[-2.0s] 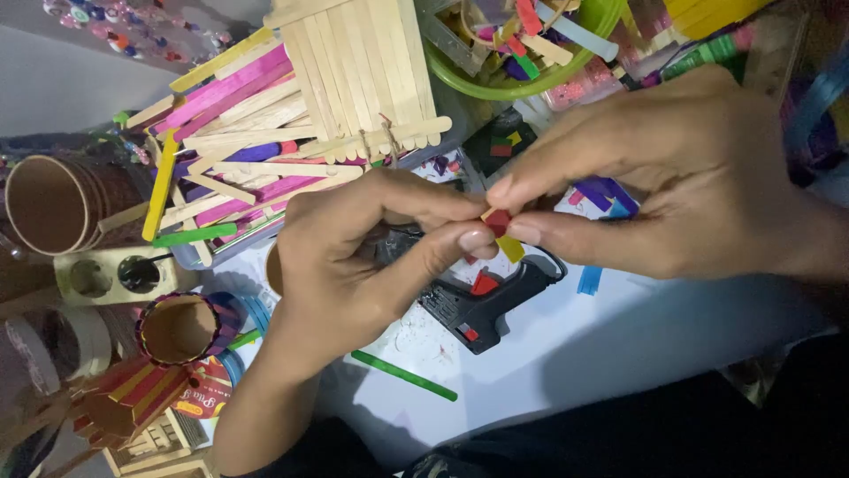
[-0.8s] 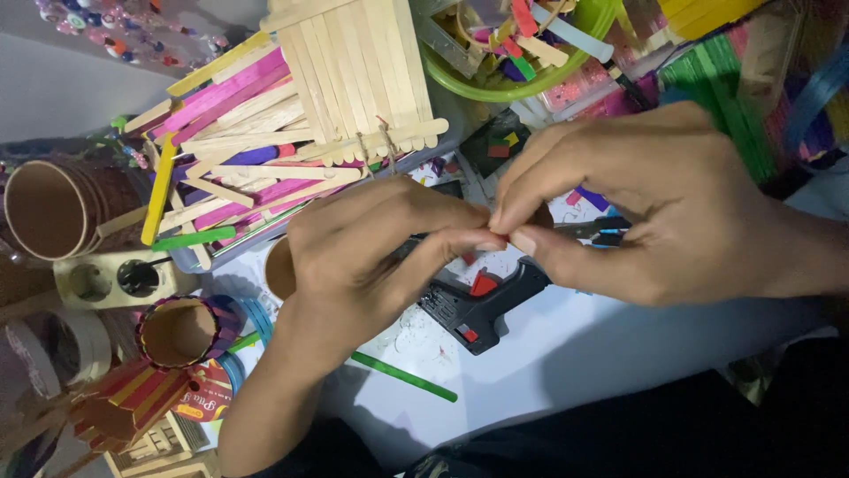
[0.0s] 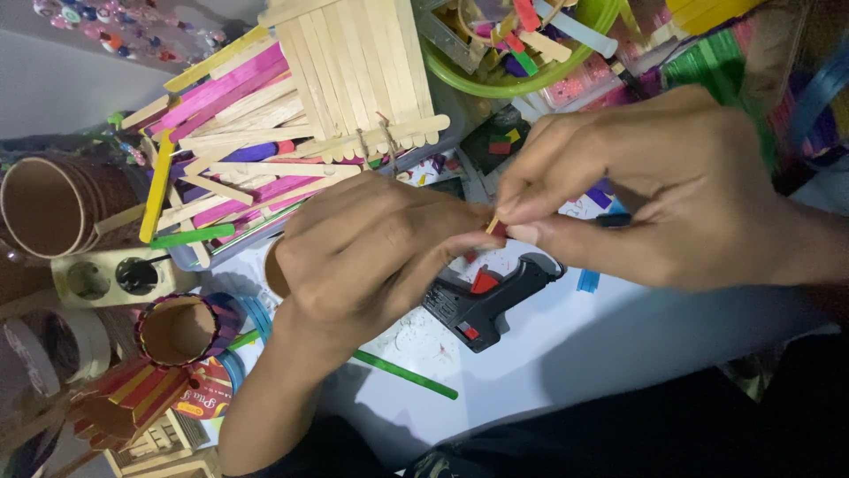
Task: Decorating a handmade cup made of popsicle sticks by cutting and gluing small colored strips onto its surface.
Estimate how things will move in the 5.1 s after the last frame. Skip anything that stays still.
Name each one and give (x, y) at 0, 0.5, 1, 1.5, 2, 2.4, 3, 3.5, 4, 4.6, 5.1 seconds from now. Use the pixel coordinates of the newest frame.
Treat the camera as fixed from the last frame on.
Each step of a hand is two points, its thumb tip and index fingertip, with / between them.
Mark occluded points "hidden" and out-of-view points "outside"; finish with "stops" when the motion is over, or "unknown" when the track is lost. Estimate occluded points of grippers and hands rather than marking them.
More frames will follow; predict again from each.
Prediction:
small red stick piece: (497, 230) (492, 241) (487, 231) (492, 229) (495, 236) (487, 231) (493, 228) (488, 235) (493, 219) (474, 196) (445, 193)
yellow stick strip: (492, 224) (503, 224) (513, 224) (512, 222) (510, 220) (509, 218) (548, 200) (531, 204) (516, 208) (509, 183) (482, 175)
left hand: (491, 239)/(479, 229) (488, 239)/(492, 214) (483, 234)/(487, 209) (499, 242)/(492, 205) (502, 236)/(494, 210) (495, 235)/(481, 205) (499, 233)/(485, 200) (494, 228)/(483, 213) (500, 249)/(481, 194) (468, 213)/(460, 195) (430, 201)/(431, 182)
right hand: (510, 229)/(516, 213) (509, 243)/(522, 218) (524, 213)/(502, 188) (506, 228)/(513, 199) (506, 231)/(513, 205) (513, 214)/(511, 181) (509, 221)/(522, 188) (503, 232)/(515, 203) (503, 223)/(529, 204) (677, 125)/(654, 120) (682, 244)/(628, 214)

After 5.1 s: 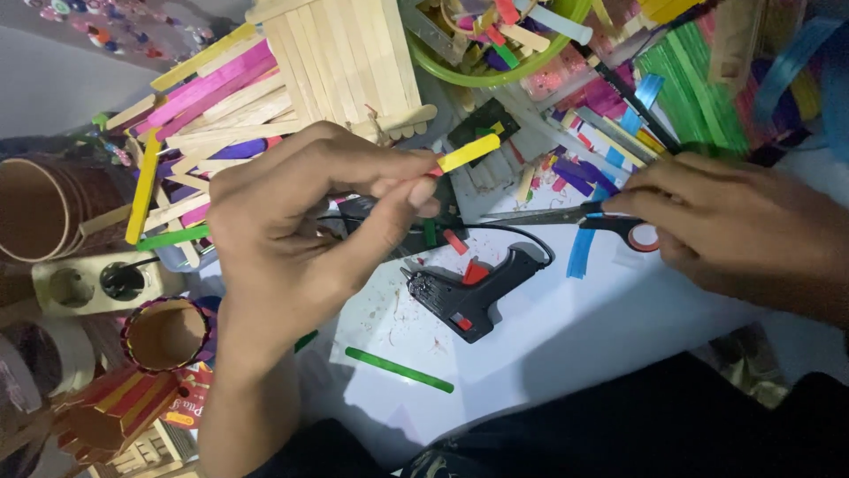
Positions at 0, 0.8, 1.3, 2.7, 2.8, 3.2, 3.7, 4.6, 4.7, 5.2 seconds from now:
small red stick piece: (434, 171) (370, 140) (388, 166) (430, 162) (429, 163) (425, 164) (422, 163) (429, 166) (427, 165) (420, 168)
yellow stick strip: (468, 153) (407, 109) (428, 130) (464, 130) (464, 132) (460, 133) (454, 130) (463, 132) stops
black and red scissors: (590, 215) (598, 183) (450, 203) (467, 184) (464, 184) (463, 186) (458, 183) (467, 192) stops
left hand: (420, 180)/(420, 162) (371, 153)/(341, 139) (387, 180)/(362, 165) (430, 180)/(407, 163) (428, 181)/(405, 164) (422, 178)/(405, 164) (417, 174)/(401, 165) (425, 177)/(412, 166) (426, 176)/(414, 165) (427, 183)/(378, 180)
right hand: (661, 229)/(609, 204) (633, 285)/(598, 146) (509, 303)/(452, 156) (519, 296)/(457, 172) (521, 296)/(450, 171) (517, 300)/(451, 174) (502, 297)/(449, 173) (510, 297)/(477, 142) (507, 293)/(471, 158) (500, 295)/(475, 161)

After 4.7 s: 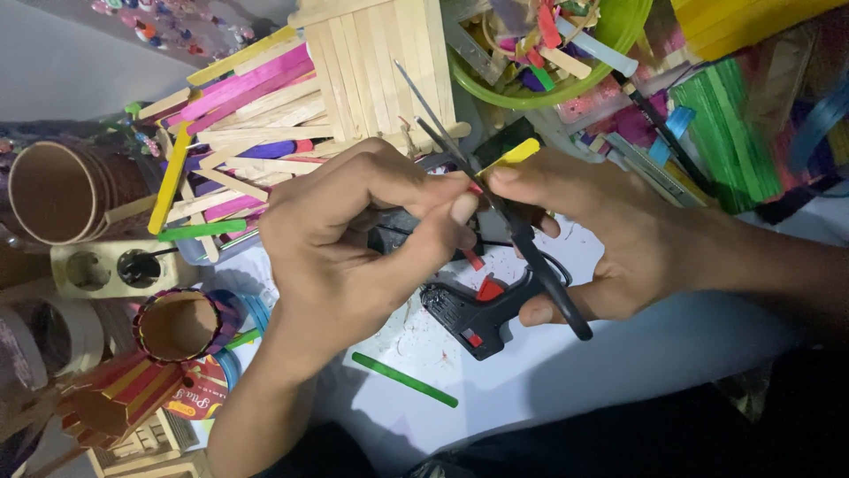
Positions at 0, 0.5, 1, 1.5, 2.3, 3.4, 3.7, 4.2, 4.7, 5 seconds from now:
small red stick piece: (472, 189) (467, 192) (465, 199) (450, 225) (454, 227) (447, 200) (437, 186) (431, 182) (431, 205) (430, 191)
yellow stick strip: (512, 157) (518, 159) (509, 168) (488, 202) (501, 198) (473, 179) (461, 167) (452, 162) (427, 109) (427, 109)
black and red scissors: (512, 219) (510, 217) (506, 228) (496, 254) (500, 247) (474, 233) (465, 220) (461, 215) (517, 191) (616, 192)
left hand: (469, 200)/(459, 188) (471, 207)/(423, 201) (469, 211)/(425, 134) (462, 224)/(447, 125) (470, 235)/(440, 237) (458, 210)/(437, 252) (445, 200)/(430, 229) (443, 197)/(408, 231) (436, 225)/(431, 228) (429, 205)/(424, 208)
right hand: (529, 316)/(508, 180) (521, 317)/(513, 184) (525, 324)/(506, 194) (525, 344)/(499, 229) (530, 335)/(512, 230) (503, 320)/(482, 211) (489, 301)/(464, 197) (486, 291)/(454, 186) (530, 279)/(508, 149) (651, 284)/(599, 166)

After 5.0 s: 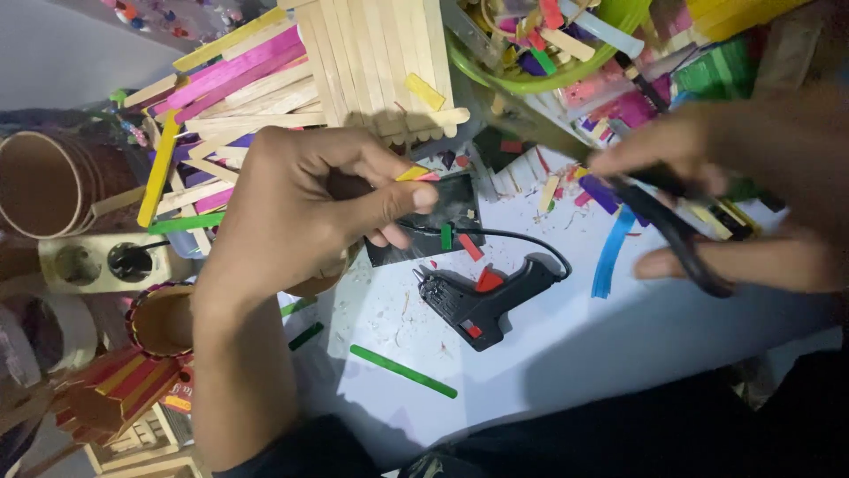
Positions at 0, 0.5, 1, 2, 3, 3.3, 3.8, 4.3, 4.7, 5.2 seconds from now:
small red stick piece: (427, 178) (438, 188) (467, 217) (446, 211) (455, 209) (447, 197) (397, 155) (394, 157) (388, 154) (395, 169)
yellow stick strip: (424, 92) (424, 92) (424, 92) (424, 92) (424, 92) (424, 92) (424, 92) (439, 70) (438, 126) (491, 200)
black and red scissors: (617, 179) (613, 224) (609, 228) (592, 241) stops
tiny yellow stick piece: (413, 174) (427, 182) (461, 215) (525, 140) (513, 139) hidden hidden hidden hidden hidden
left hand: (427, 192)/(422, 196) (440, 212)/(432, 206) (460, 235)/(445, 250) (438, 224)/(421, 253) (455, 233)/(446, 227) (443, 222)/(440, 212) (395, 170)/(402, 149) (386, 172)/(395, 154) (380, 172)/(376, 169) (383, 213)/(414, 186)
right hand: (653, 272)/(601, 152) (676, 244)/(600, 225) (480, 232)/(449, 196) (540, 144)/(538, 130) (490, 215)/(473, 188) (506, 145)/(488, 124) (441, 108)/(426, 106) (465, 69)/(476, 102) (449, 124)/(395, 79) (491, 209)/(474, 184)

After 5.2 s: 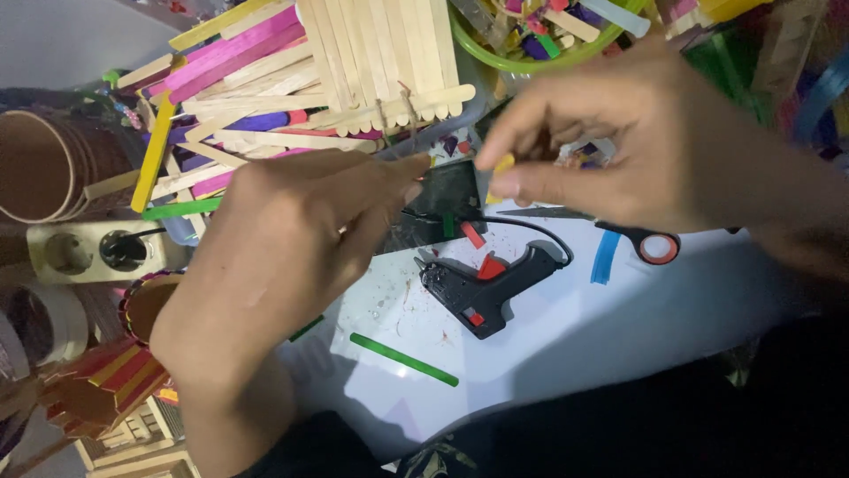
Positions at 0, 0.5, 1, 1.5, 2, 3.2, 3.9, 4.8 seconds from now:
small red stick piece: (403, 146) (410, 161) (416, 175) (393, 165) hidden (517, 156) (529, 191) (519, 192)
yellow stick strip: (500, 177) (521, 120) stops
small green stick piece: (448, 226) (448, 226) (448, 226) (467, 209) (494, 185) (522, 145) hidden (511, 189)
left hand: (390, 191)/(422, 163) (404, 188)/(417, 160) (409, 187)/(412, 165) (388, 182)/(381, 159) (474, 172)/(475, 163) (506, 168)/(504, 147) (517, 211)/(525, 179) (520, 212)/(511, 175)
right hand: (499, 187)/(482, 162) (493, 194)/(500, 191) (488, 214)/(471, 203) (459, 210)/(473, 216) (497, 193)/(504, 180) (515, 172)/(542, 144) (532, 209)/(538, 166) (533, 208)/(534, 174)

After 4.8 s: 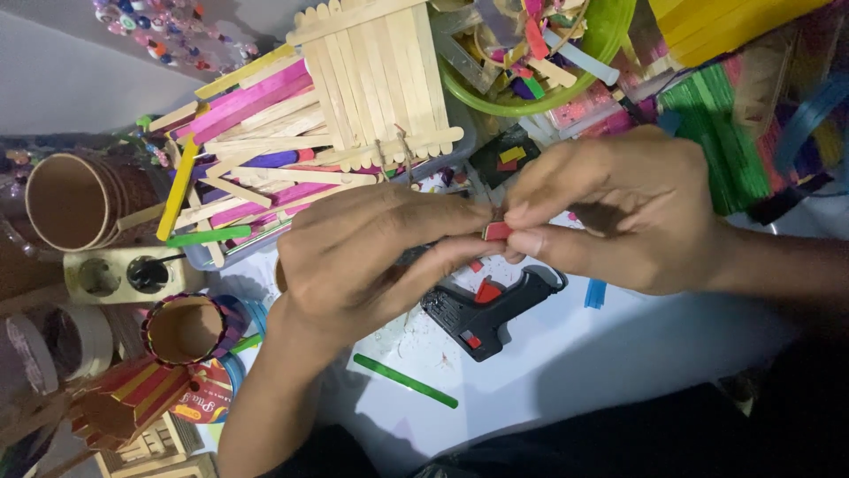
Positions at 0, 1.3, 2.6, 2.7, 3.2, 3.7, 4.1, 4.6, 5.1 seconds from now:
small green stick piece: (487, 230) (498, 229) (493, 251) (491, 249) hidden hidden hidden (519, 226) (527, 229)
left hand: (494, 251)/(485, 218) (488, 237)/(466, 238) (487, 260)/(482, 253) (486, 254)/(481, 247) (497, 243)/(487, 232) (483, 234)/(469, 218) (488, 236)/(482, 224) (488, 240)/(478, 226) (467, 245)/(479, 218)
right hand: (514, 243)/(512, 213) (508, 214)/(513, 207) (505, 244)/(501, 239) (504, 243)/(501, 239) (500, 226)/(503, 211) (504, 227)/(500, 201) (505, 226)/(501, 200) (496, 235)/(499, 204) (502, 242)/(506, 209)

